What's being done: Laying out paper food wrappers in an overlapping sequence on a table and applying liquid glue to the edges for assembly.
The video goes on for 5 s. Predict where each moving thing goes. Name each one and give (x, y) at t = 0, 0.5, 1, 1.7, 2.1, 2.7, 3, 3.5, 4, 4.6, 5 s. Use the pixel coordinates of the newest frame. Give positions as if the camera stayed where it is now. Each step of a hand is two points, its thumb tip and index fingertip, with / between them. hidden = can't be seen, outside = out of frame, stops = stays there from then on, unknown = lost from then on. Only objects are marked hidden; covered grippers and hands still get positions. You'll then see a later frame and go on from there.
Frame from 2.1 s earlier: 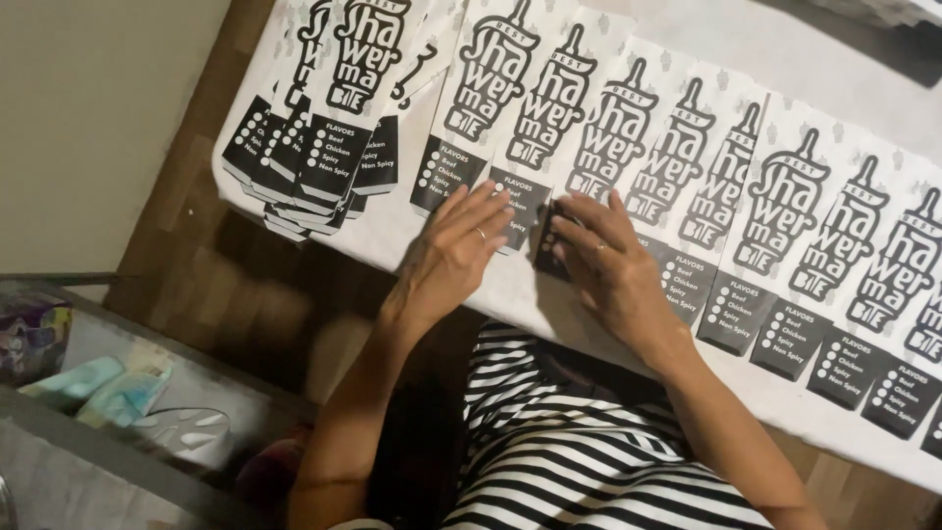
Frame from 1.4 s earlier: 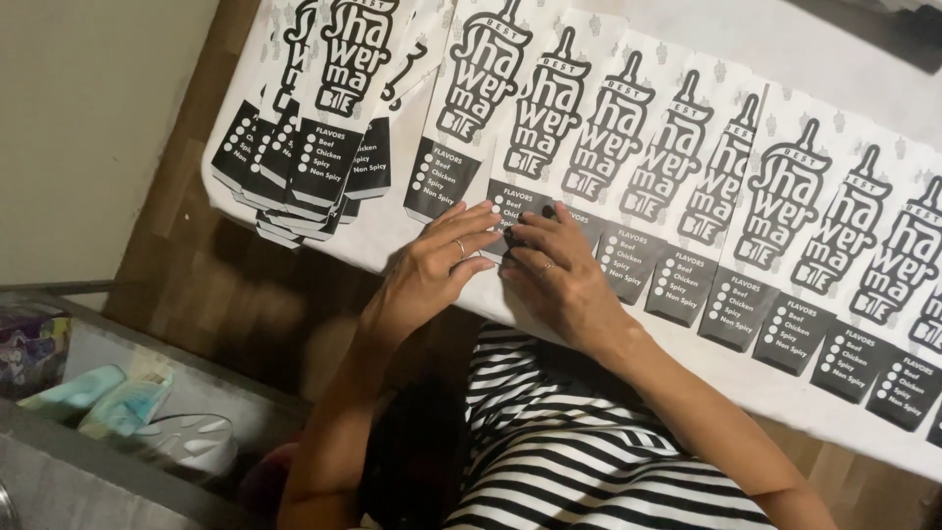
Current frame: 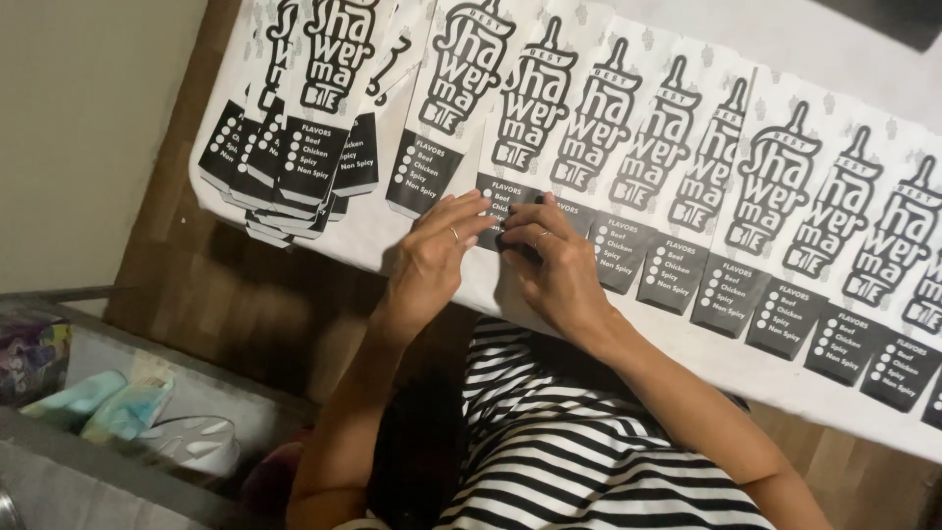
black and white shawarma wrapper: (449, 91) (449, 91) (449, 91) (471, 109) (466, 110) (465, 115) (466, 116) (469, 113) (496, 109) stops
left hand: (477, 233)/(496, 223) (474, 242)/(511, 231) (461, 232)/(490, 214) (439, 220)/(449, 194) (427, 234)/(441, 206) (430, 228)/(433, 220) (435, 224)/(430, 218) (412, 209)/(432, 202) (345, 174)/(324, 139) (625, 188)/(623, 202) outside
right hand: (501, 251)/(506, 241) (544, 267)/(550, 241) (497, 259)/(502, 232) (490, 254)/(498, 224) (444, 246)/(449, 228) (445, 239)/(450, 236) (447, 233)/(458, 231) (449, 234)/(455, 224) (463, 239)/(461, 235) outside outside

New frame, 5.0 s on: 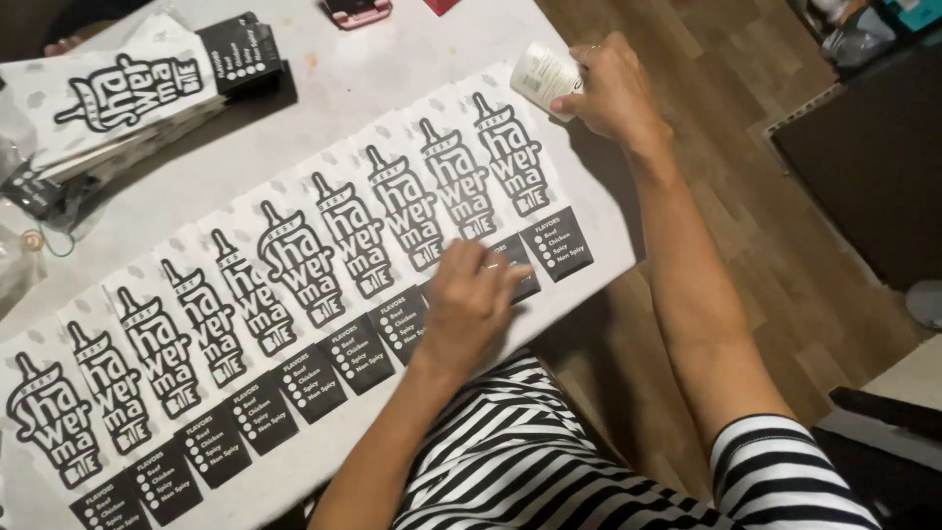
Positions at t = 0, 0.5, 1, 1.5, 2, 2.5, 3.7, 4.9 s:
white glue bottle with red tip: (551, 82) (669, 208) (633, 235) (630, 235) (633, 237) (608, 248) (628, 238) (598, 255)
left hand: (537, 290)/(511, 270) (553, 270)/(542, 249) (558, 289)/(538, 252) (558, 289)/(539, 252) (559, 282)/(539, 252) (532, 266)/(537, 249) (516, 269)/(536, 253) (496, 301)/(491, 289)
right hand: (557, 107)/(571, 65) (655, 227)/(680, 211) (620, 255)/(642, 230) (614, 256)/(635, 230) (617, 257)/(641, 236) (596, 267)/(618, 249) (613, 255)/(635, 237) (588, 271)/(611, 246)

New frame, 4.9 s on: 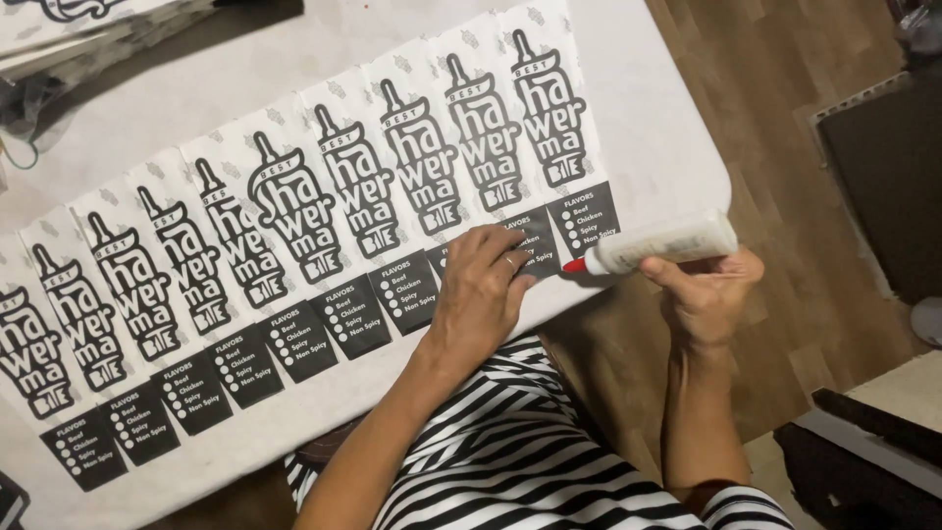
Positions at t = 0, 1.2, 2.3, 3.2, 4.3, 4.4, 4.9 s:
white glue bottle with red tip: (656, 246) (619, 253) (638, 254) (656, 245) (584, 261) (581, 266) (569, 265)
left hand: (529, 275)/(527, 261) (525, 279)/(523, 262) (492, 273)/(521, 264) (473, 271)/(499, 249) (472, 305)/(458, 286) (470, 301)/(459, 287) (438, 297)/(459, 290)
right hand: (636, 259)/(668, 237) (606, 270)/(628, 250) (620, 268)/(641, 249) (642, 256)/(661, 262) (570, 281)/(587, 254) (567, 285)/(582, 257) (556, 285)/(571, 263)

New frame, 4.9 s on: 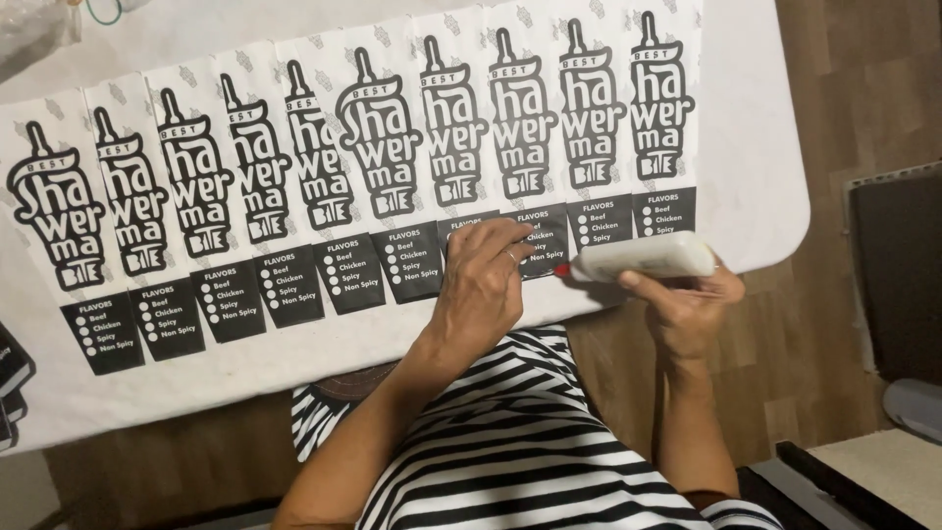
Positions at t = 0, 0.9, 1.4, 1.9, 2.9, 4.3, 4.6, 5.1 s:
white glue bottle with red tip: (640, 259) (527, 269) (581, 262) (588, 256) (474, 271) (447, 267) (396, 280) (459, 265)
left hand: (509, 259)/(531, 258) (476, 308)/(475, 266) (473, 281)/(475, 268) (447, 268)/(472, 268) (416, 313)/(409, 278) (351, 319)/(340, 292) (354, 331)/(340, 294) (350, 309)/(339, 292)
right hand: (621, 276)/(643, 257) (525, 291)/(542, 265) (564, 283)/(586, 257) (573, 276)/(594, 254) (472, 294)/(485, 265) (446, 290)/(459, 259) (400, 305)/(410, 272) (453, 288)/(467, 258)

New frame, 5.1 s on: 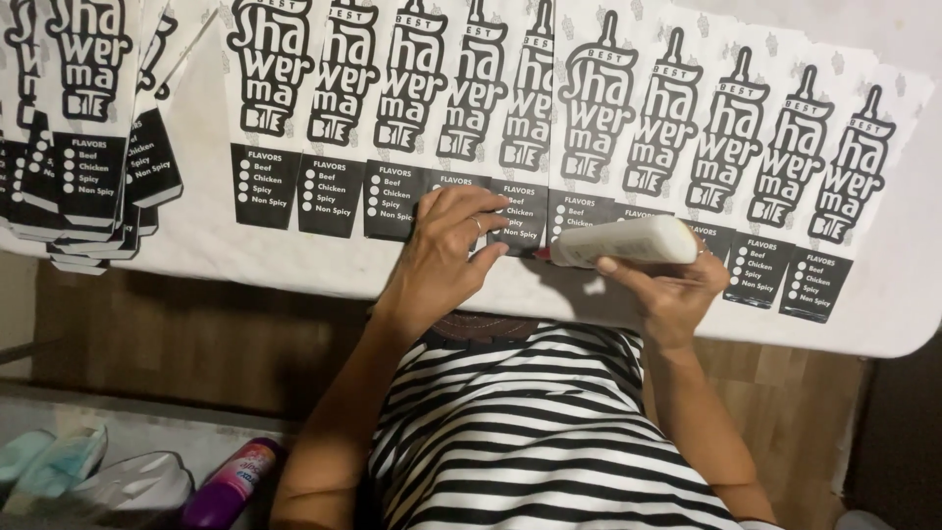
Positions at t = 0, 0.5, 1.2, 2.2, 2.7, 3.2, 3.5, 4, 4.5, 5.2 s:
white glue bottle with red tip: (620, 244) (614, 246) (522, 223) (502, 220) (535, 208) (437, 201) (458, 203) (441, 201) (495, 191) (329, 183)
left hand: (504, 247)/(504, 226) (480, 229)/(502, 228) (434, 255)/(446, 223) (419, 231)/(443, 226) (384, 215)/(387, 208) (374, 251)/(381, 214) (374, 249)/(381, 215) (358, 227)/(381, 215) (323, 204)/(343, 201) (300, 246)/(299, 214)
right hand: (602, 264)/(633, 240) (597, 266)/(627, 243) (509, 247)/(535, 213) (492, 246)/(517, 216) (517, 230)/(548, 199) (425, 228)/(446, 195) (451, 230)/(468, 193) (440, 229)/(457, 193) (475, 216)/(501, 185) (329, 213)/(335, 174)

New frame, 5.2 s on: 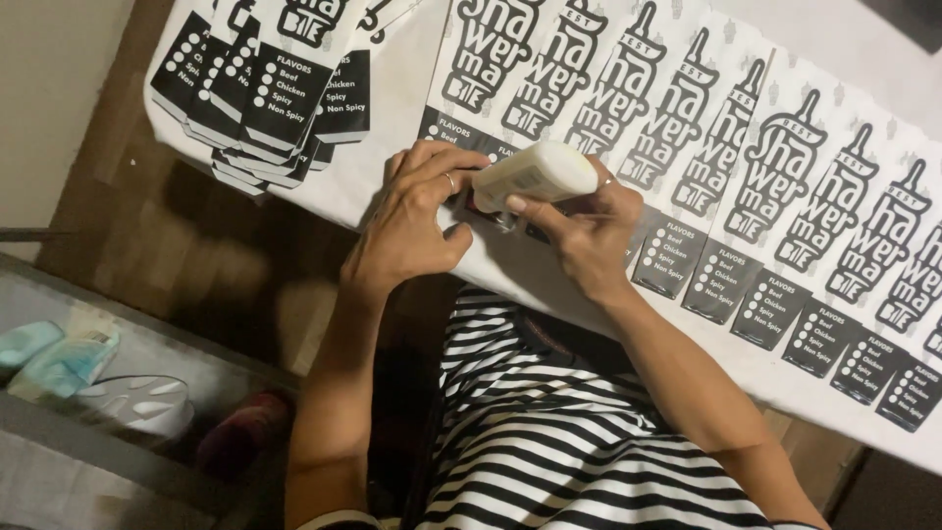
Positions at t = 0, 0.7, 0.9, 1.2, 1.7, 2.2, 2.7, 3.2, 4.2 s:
white glue bottle with red tip: (531, 178) (558, 191) (537, 185) (594, 201) (508, 157) (459, 142) (493, 159) (497, 163) outside
left hand: (462, 227)/(476, 196) (468, 209)/(485, 191) (453, 204)/(482, 189) (457, 193)/(482, 185) (421, 183)/(425, 163) (408, 204)/(414, 175) (417, 184)/(423, 163) (385, 173)/(419, 164) (772, 305)/(781, 305)
right hand: (517, 206)/(543, 171) (544, 217)/(572, 182) (524, 212)/(553, 175) (575, 221)/(610, 193) (490, 181)/(519, 143) (450, 176)/(469, 129) (481, 185)/(502, 144) (482, 189)/(505, 153) outside

